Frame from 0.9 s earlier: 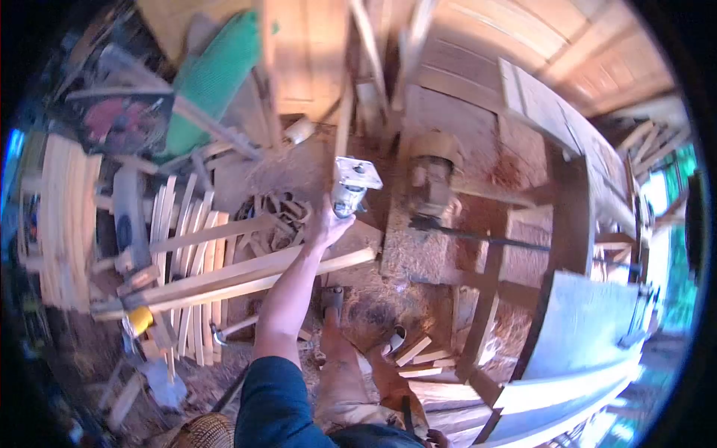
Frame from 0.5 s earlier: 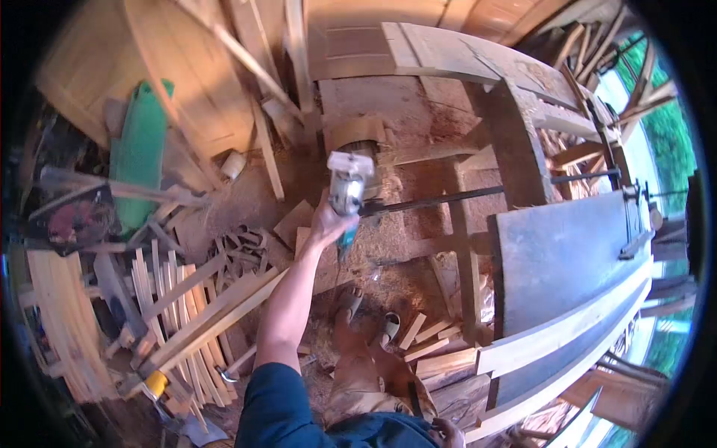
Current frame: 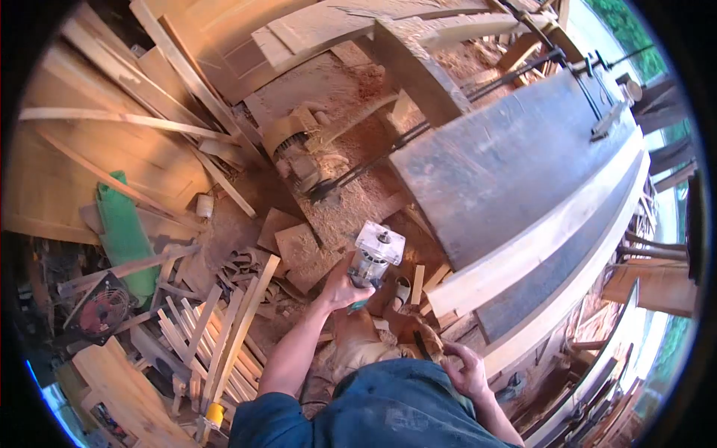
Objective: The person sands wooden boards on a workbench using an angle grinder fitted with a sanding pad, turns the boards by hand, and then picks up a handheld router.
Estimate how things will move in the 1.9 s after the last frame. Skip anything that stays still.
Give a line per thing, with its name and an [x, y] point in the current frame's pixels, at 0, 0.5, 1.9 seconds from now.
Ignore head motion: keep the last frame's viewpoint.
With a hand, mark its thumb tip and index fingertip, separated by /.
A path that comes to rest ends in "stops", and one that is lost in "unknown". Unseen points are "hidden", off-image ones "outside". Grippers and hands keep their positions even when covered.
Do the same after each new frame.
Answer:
handheld trim router: [372, 260] [477, 321] [548, 282]
small dark flat hand tool: [423, 346] [497, 347] hidden
left hand: [371, 289]/[365, 254] [458, 362]/[465, 311] [545, 295]/[541, 286]
right hand: [443, 362]/[446, 348] [508, 350]/[513, 322] [472, 417]/[473, 416]

